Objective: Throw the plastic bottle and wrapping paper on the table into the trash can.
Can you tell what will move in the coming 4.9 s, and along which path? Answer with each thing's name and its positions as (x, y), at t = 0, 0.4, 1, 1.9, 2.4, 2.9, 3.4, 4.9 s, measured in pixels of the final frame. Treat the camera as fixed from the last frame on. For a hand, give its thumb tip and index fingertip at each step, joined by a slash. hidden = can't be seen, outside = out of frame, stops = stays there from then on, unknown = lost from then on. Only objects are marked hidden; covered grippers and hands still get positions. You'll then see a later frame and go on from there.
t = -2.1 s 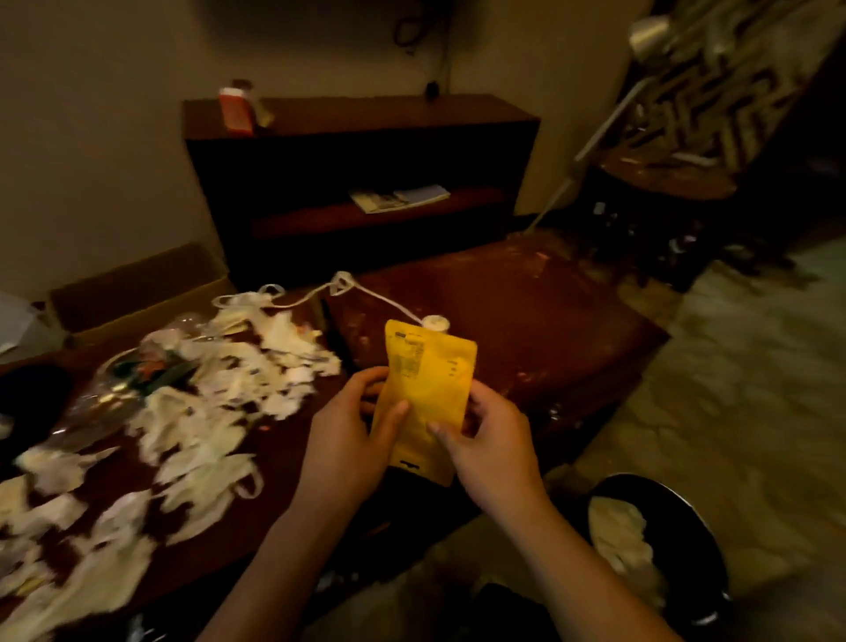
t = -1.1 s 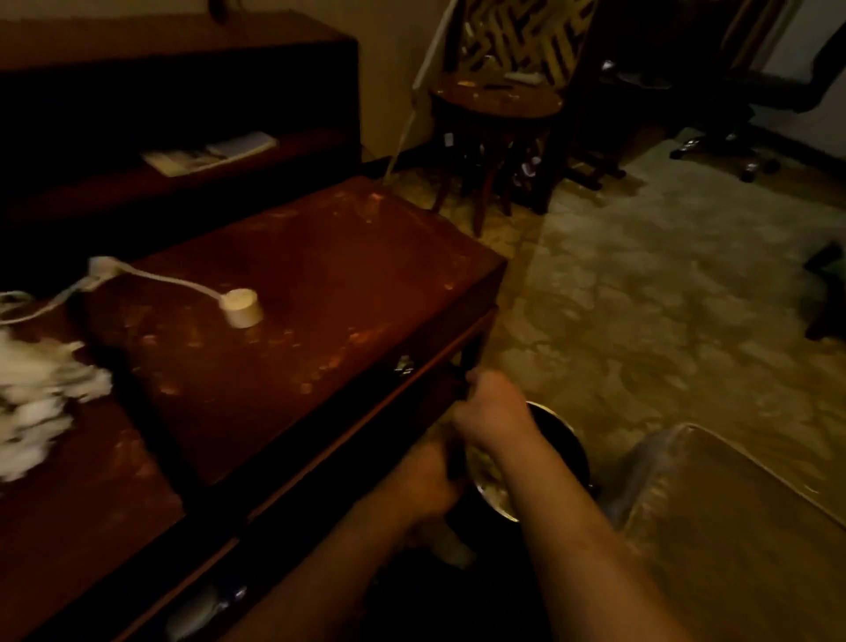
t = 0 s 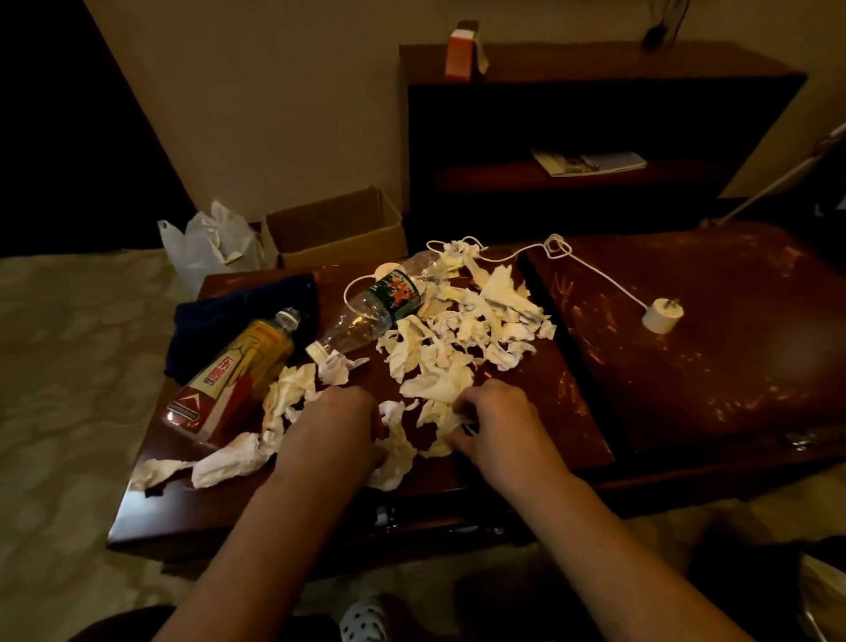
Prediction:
crumpled white tissue: (443, 393) (478, 400) (611, 409) outside outside hidden hidden hidden
crumpled white tissue strip: (436, 429) (436, 429) (436, 429) (436, 429) (436, 429) (436, 429) (451, 411) (840, 482)
left hand: (382, 449)/(381, 429) (409, 425)/(404, 395) (585, 410)/(594, 402) outside outside (583, 412)/(594, 375) (429, 429)/(423, 386) (845, 464)/outside
right hand: (444, 432)/(450, 405) (504, 402)/(502, 402) (641, 402)/(646, 400) outside outside (607, 403)/(600, 390) (435, 422)/(452, 352) outside

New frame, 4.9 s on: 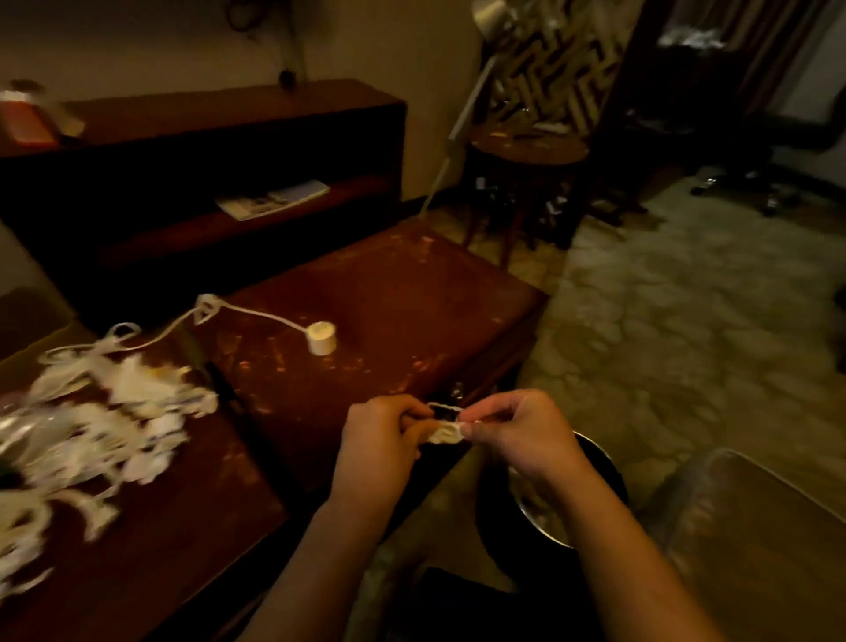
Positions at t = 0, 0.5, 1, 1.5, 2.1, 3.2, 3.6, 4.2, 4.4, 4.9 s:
small white tissue wad: (145, 463) (145, 463) (145, 463) (129, 462) (202, 459) (583, 473) hidden hidden hidden hidden
small white tissue wad: (161, 429) (161, 429) (161, 429) (161, 429) (161, 429) (161, 429) (161, 429) (165, 426) (178, 433) (319, 409)
left hand: (432, 421)/(436, 416) (500, 442)/(499, 414) (177, 495)/(194, 482) outside/(18, 538) (212, 490)/(176, 395) (566, 463)/(573, 418) (397, 416)/(414, 376) (136, 507)/(161, 489) (145, 492)/(163, 454) (315, 429)/(313, 399)
right hand: (460, 435)/(460, 428) (557, 419)/(548, 401) (210, 443)/(203, 440) (134, 478)/(132, 470) (221, 458)/(214, 453) (585, 445)/(590, 443) (441, 376)/(437, 378) (145, 445)/(137, 403) (171, 453)/(167, 427) (318, 418)/(320, 406)

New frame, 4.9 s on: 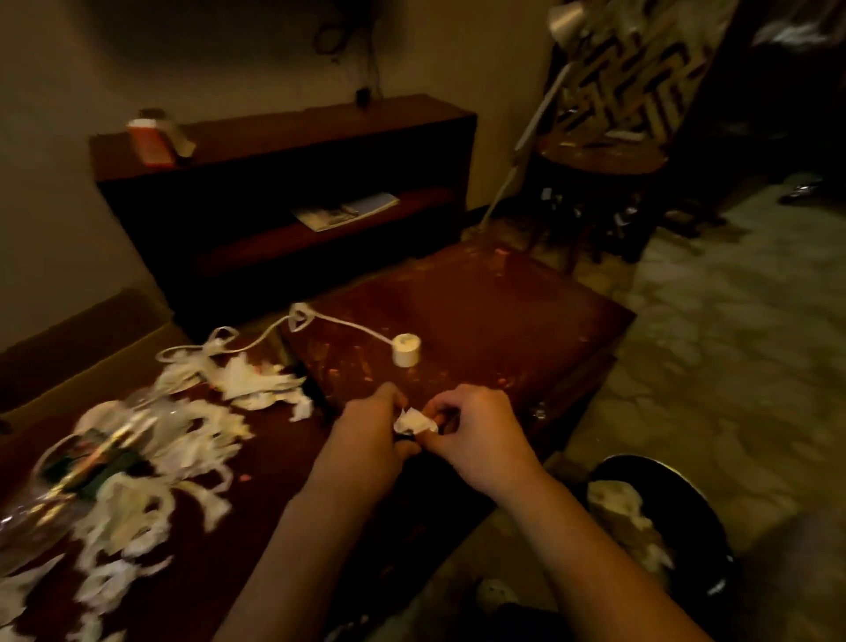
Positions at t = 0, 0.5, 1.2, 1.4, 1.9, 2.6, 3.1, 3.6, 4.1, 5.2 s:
small white tissue wad: (415, 422) (681, 500) hidden hidden hidden hidden hidden hidden hidden hidden
small white tissue scrap: (299, 404) (299, 404) (299, 404) (299, 404) (275, 410) (322, 433) (582, 419) (643, 461) hidden hidden
folded white tissue piece: (254, 385) (254, 385) (254, 385) (254, 385) (254, 385) (254, 385) (254, 385) hidden hidden (257, 406)
left hand: (414, 442)/(413, 412) (644, 484)/(655, 448) (298, 482)/(308, 473) (232, 503)/(245, 479) (229, 468)/(239, 440) (281, 454)/(283, 424) (585, 425)/(587, 427) (646, 465)/(649, 465) (648, 474)/(655, 423) (196, 490)/(210, 452)
right hand: (419, 431)/(421, 420) (687, 499)/(702, 492) (320, 429)/(319, 411) (266, 423)/(268, 366) (259, 426)/(256, 404) (338, 434)/(326, 428) (612, 442)/(610, 430) (659, 445)/(663, 434) (715, 450)/(707, 446) (227, 449)/(227, 381)

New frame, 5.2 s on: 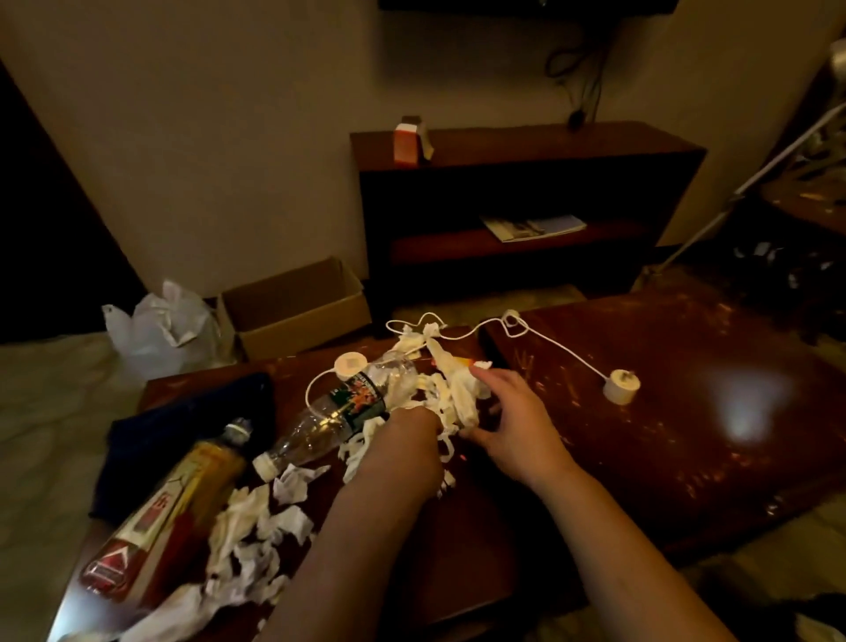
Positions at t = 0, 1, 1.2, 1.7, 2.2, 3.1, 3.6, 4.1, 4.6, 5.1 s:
folded white tissue piece: (468, 394) (558, 420) (642, 444) outside hidden hidden hidden hidden hidden hidden
long white tissue piece: (444, 360) (444, 360) (444, 360) (444, 360) (444, 360) (444, 360) (448, 375) (510, 409) (672, 434) outside
left hand: (436, 454)/(442, 424) (549, 407)/(564, 409) (663, 460)/(678, 435) outside (819, 536)/(838, 546) (438, 477)/(442, 471) (443, 463)/(443, 452) (503, 427)/(457, 353) (664, 427)/(672, 420) outside
right hand: (462, 428)/(470, 367) (600, 443)/(599, 439) (690, 460)/(691, 453) outside outside (482, 358)/(485, 337) (461, 395)/(460, 386) (507, 392)/(506, 386) (678, 453)/(670, 408) outside

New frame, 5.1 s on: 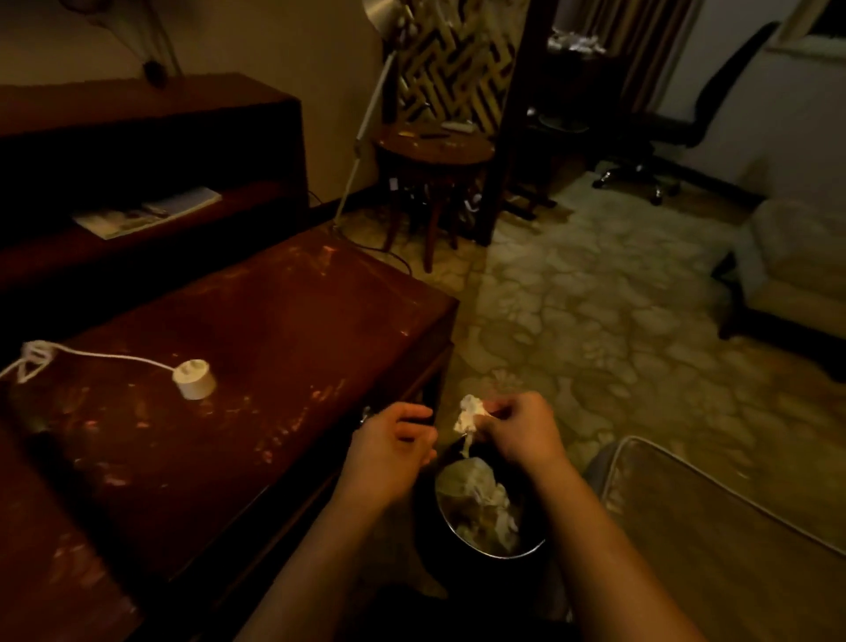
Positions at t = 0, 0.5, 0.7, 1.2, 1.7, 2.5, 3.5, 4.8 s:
long white tissue piece: (468, 416) (490, 488) (490, 488) hidden hidden hidden hidden hidden
ragged white tissue: outside outside outside outside outside outside outside (501, 460)
left hand: (432, 433)/(432, 417) (470, 467)/(475, 445) (429, 453)/(435, 431) (187, 518)/(205, 494) outside outside outside (475, 462)/(493, 428)
right hand: (477, 423)/(476, 421) (528, 452)/(519, 440) (504, 444)/(489, 437) (263, 432)/(239, 435) outside outside outside (495, 451)/(509, 459)

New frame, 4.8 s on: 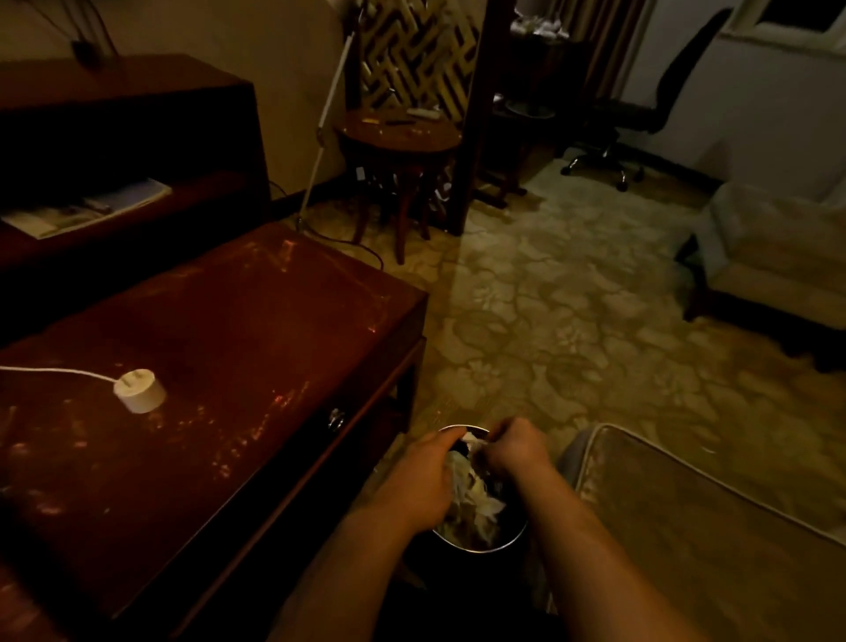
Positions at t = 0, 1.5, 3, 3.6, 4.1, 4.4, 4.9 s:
torn white tissue clump: hidden outside (462, 498) hidden hidden hidden hidden
left hand: (446, 461)/(464, 424) outside (424, 460)/(441, 413) outside outside outside outside
right hand: (468, 446)/(482, 453) outside (439, 431)/(435, 430) outside outside outside outside

